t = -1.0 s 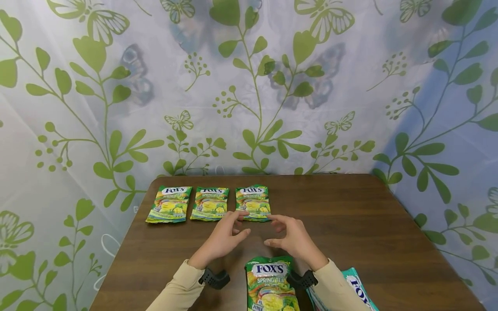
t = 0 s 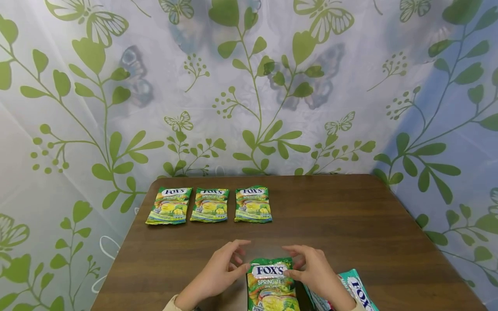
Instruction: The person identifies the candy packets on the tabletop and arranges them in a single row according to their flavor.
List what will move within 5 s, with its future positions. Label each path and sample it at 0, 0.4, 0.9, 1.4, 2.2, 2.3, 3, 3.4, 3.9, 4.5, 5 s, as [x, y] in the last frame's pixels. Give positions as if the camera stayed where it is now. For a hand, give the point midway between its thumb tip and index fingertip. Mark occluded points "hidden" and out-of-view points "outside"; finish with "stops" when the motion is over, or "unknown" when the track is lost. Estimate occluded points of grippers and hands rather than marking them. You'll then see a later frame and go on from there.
green and yellow Fox's candy packet: [272, 290] [272, 290] [272, 290] [271, 289] [271, 289] [271, 290] [271, 289] [270, 288] [272, 283] [277, 267] [282, 251]
left hand: [255, 255] [253, 266] [252, 278] [254, 287] [261, 292] [262, 292] [263, 292] [262, 290] [263, 282] [270, 263] [275, 248]
right hand: [286, 262] [288, 271] [287, 282] [286, 288] [286, 291] [286, 291] [285, 291] [285, 290] [285, 284] [292, 265] [296, 249]

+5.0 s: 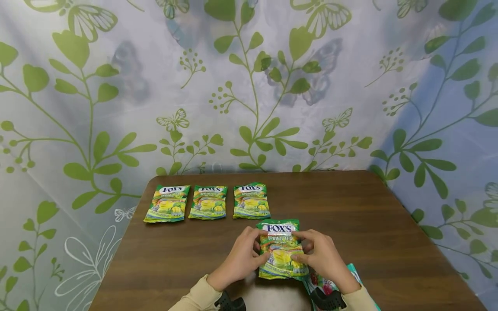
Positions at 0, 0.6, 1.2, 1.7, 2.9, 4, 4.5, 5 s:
green and yellow Fox's candy packet: [281, 249] [286, 237] [289, 224] [291, 211] [294, 202] stops
left hand: [274, 245] [277, 233] [281, 219] [285, 207] [289, 199] stops
right hand: [295, 246] [299, 233] [303, 221] [305, 210] [306, 200] stops

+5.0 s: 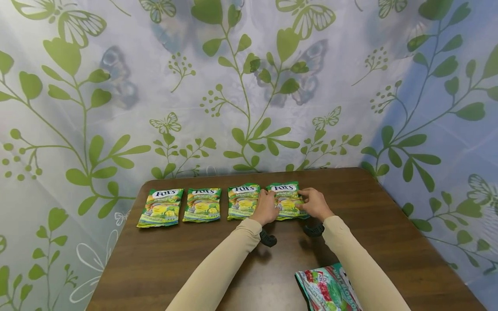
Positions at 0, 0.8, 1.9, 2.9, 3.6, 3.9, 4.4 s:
left hand: [281, 200] [291, 202] [298, 246] [295, 274] [302, 280] [303, 280] [307, 281]
right hand: [301, 199] [306, 200] [334, 234] [345, 260] [350, 269] stops

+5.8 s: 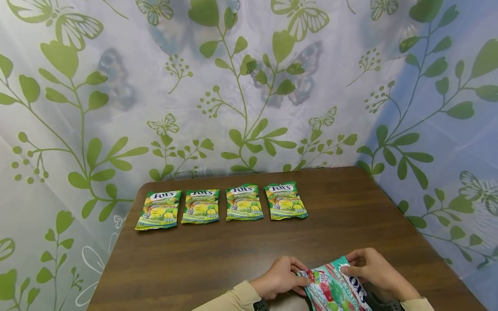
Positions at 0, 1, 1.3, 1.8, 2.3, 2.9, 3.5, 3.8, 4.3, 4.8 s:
teal Fox's mint candy packet: [337, 289] [342, 276] [343, 268] [343, 251] [341, 232] [336, 215] [328, 204] [325, 201] stops
left hand: [313, 279] [321, 272] [323, 265] [326, 251] [326, 237] [328, 224] [330, 216] [328, 214] [331, 214] [329, 219]
right hand: [348, 266] [347, 249] [345, 240] [341, 225] [331, 209] [324, 195] [320, 189] [316, 188] stops

